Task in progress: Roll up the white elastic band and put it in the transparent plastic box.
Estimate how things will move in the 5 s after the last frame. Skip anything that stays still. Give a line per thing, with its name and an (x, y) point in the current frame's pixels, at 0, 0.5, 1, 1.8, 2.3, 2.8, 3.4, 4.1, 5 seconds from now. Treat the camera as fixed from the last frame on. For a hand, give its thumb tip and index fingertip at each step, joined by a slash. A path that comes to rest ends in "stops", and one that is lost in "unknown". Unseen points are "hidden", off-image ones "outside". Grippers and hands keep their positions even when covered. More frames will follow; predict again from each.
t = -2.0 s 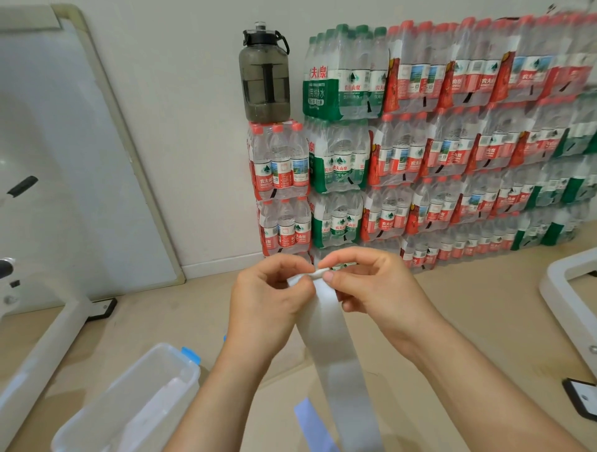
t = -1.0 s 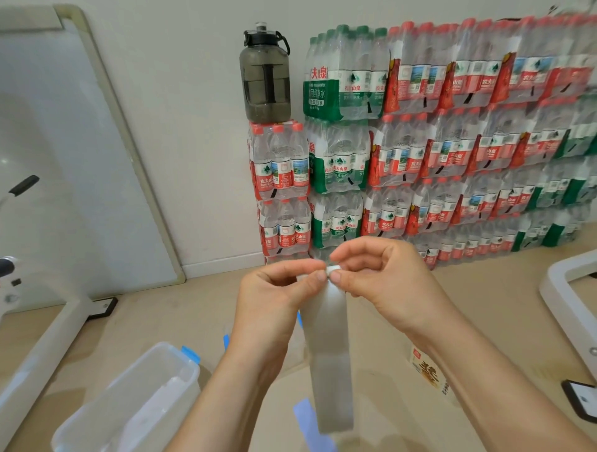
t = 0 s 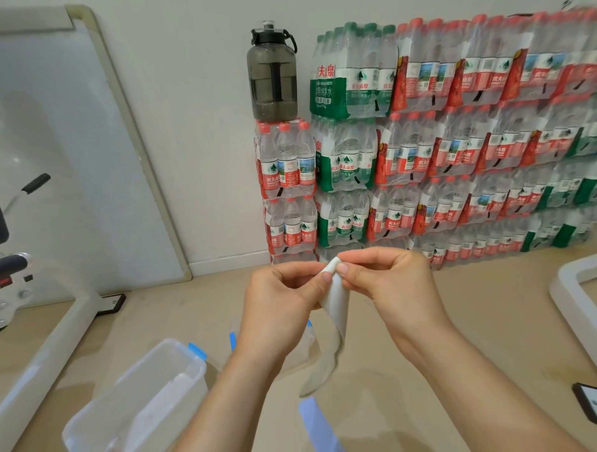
white elastic band: (334, 317) (342, 337) (337, 308) (324, 296) (334, 326) (339, 319) (335, 304) (336, 303) (349, 314)
left hand: (331, 273)/(334, 266) (329, 277)/(329, 267) (335, 266)/(337, 267) (319, 272)/(330, 265) (328, 276)/(327, 260) (338, 274)/(336, 260) (331, 274)/(326, 253) (331, 266)/(327, 255) (333, 274)/(327, 270)
right hand: (336, 267)/(336, 257) (336, 274)/(335, 267) (338, 273)/(349, 267) (332, 266)/(321, 256) (333, 269)/(331, 258) (336, 269)/(341, 259) (339, 265)/(337, 255) (330, 260)/(332, 245) (335, 272)/(342, 264)

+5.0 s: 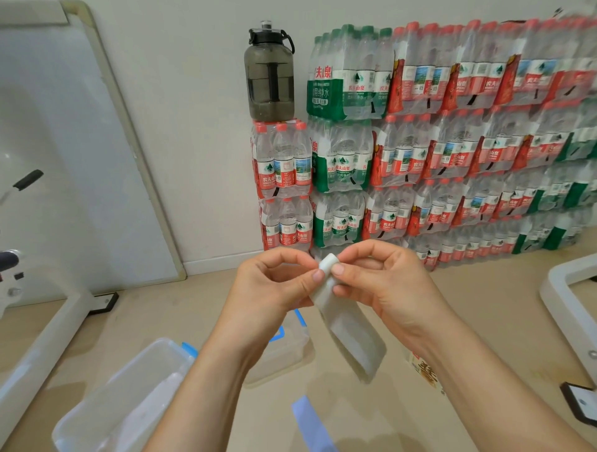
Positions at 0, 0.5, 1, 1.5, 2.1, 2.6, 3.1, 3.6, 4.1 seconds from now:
white elastic band: (343, 312) (327, 313) (337, 326) (332, 311) (330, 326) (332, 325) (326, 300) (321, 299) (316, 288)
left hand: (327, 273)/(322, 269) (328, 284)/(315, 278) (357, 323)/(346, 273) (330, 305)/(322, 267) (318, 341)/(323, 281) (323, 352)/(347, 281) (330, 304)/(318, 258) (324, 292)/(307, 280) (323, 297)/(300, 293)
right hand: (330, 271)/(336, 263) (323, 268)/(319, 264) (341, 275)/(340, 255) (327, 292)/(312, 293) (324, 319)/(320, 310) (315, 308)/(307, 308) (292, 337)/(297, 281) (290, 302)/(294, 269) (292, 304)/(294, 293)

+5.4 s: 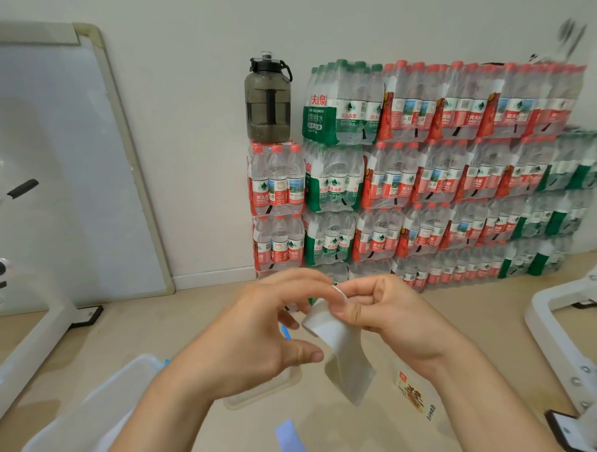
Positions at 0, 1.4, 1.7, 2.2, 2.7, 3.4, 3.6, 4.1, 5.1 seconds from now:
white elastic band: (336, 337) (312, 317) (329, 309) (309, 310) (316, 311) (319, 325) (317, 321) (319, 316) (324, 281)
left hand: (326, 353)/(348, 296) (331, 287)/(308, 290) (318, 294)/(313, 285) (305, 303)/(301, 283) (310, 286)/(315, 281) (316, 293)/(318, 295) (313, 291)/(311, 287) (320, 302)/(312, 281) (313, 286)/(293, 294)
right hand: (323, 314)/(316, 306) (298, 300)/(300, 304) (315, 292)/(306, 289) (312, 295)/(307, 282) (319, 293)/(316, 277) (321, 310)/(317, 286) (314, 298)/(312, 277) (318, 316)/(307, 298) (330, 286)/(336, 259)

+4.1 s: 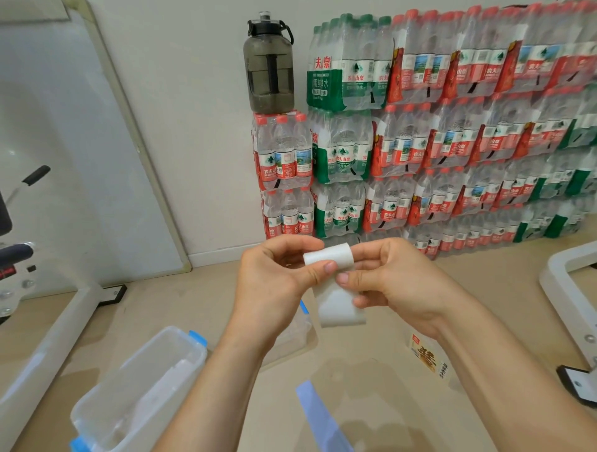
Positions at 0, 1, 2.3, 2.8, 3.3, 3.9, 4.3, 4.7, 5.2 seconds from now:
white elastic band: (334, 280) (338, 246) (339, 257) (324, 244) (324, 248) (322, 252) (323, 248) (348, 271) (343, 282)
left hand: (335, 267)/(326, 247) (327, 252)/(308, 260) (330, 258)/(335, 245) (310, 246)/(301, 236) (315, 256)/(301, 241) (311, 257)/(309, 234) (321, 266)/(296, 219) (375, 299)/(362, 218) (361, 287)/(358, 241)
right hand: (334, 280)/(321, 264) (344, 251)/(349, 224) (346, 265)/(352, 255) (318, 264)/(328, 246) (322, 268)/(333, 235) (322, 272)/(320, 238) (320, 253)/(328, 226) (338, 258)/(340, 222) (328, 269)/(331, 248)

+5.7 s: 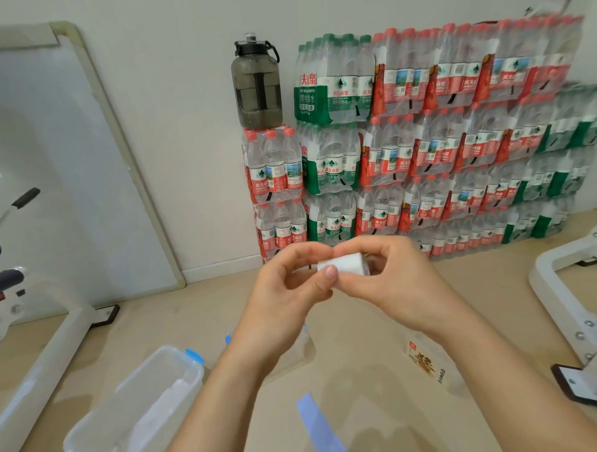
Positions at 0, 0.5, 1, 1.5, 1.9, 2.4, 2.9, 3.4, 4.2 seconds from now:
white elastic band: (343, 267) (426, 259) (517, 328) (476, 339) (444, 332) (396, 350) (380, 353) (374, 366) (368, 374)
small transparent plastic box with label: (438, 362) (438, 362) (438, 362) (438, 362) (423, 369) (403, 386) stops
left hand: (335, 271)/(335, 256) (407, 269)/(426, 236) (475, 347)/(517, 289) (401, 348)/(415, 344) (387, 367)/(407, 376) (398, 352)/(390, 348) (381, 357)/(373, 350) (357, 354)/(360, 344) (358, 362)/(360, 353)
right hand: (326, 277)/(327, 258) (427, 269)/(418, 240) (512, 340)/(502, 321) (478, 345)/(476, 335) (450, 340)/(442, 328) (397, 348)/(403, 350) (380, 358)/(380, 348) (375, 368)/(375, 361) (366, 375)/(369, 369)

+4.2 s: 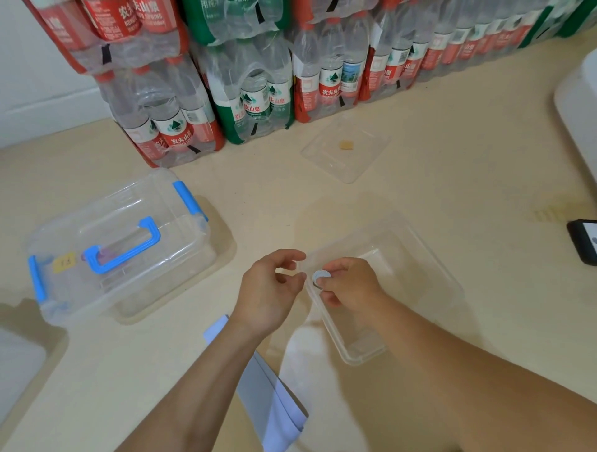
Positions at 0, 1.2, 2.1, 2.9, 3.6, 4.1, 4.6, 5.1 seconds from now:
white elastic band: (321, 281) (337, 290) (336, 285) stops
transparent lid with yellow sticker: (345, 146) (345, 146) (345, 146) (345, 146) (378, 124) (400, 244) (366, 282) (367, 286)
left hand: (304, 273)/(307, 257) (292, 269)/(301, 252) (290, 269)/(300, 255) (340, 185)/(344, 176) (342, 117)/(342, 111) (338, 190)/(350, 194) (306, 261)/(303, 252) (301, 264)/(299, 260)
right hand: (318, 283)/(323, 272) (337, 279)/(339, 266) (335, 277)/(338, 259) (379, 176)/(368, 164) (398, 143)/(427, 103) (515, 228)/(494, 216) (446, 263)/(432, 249) (438, 267)/(436, 265)

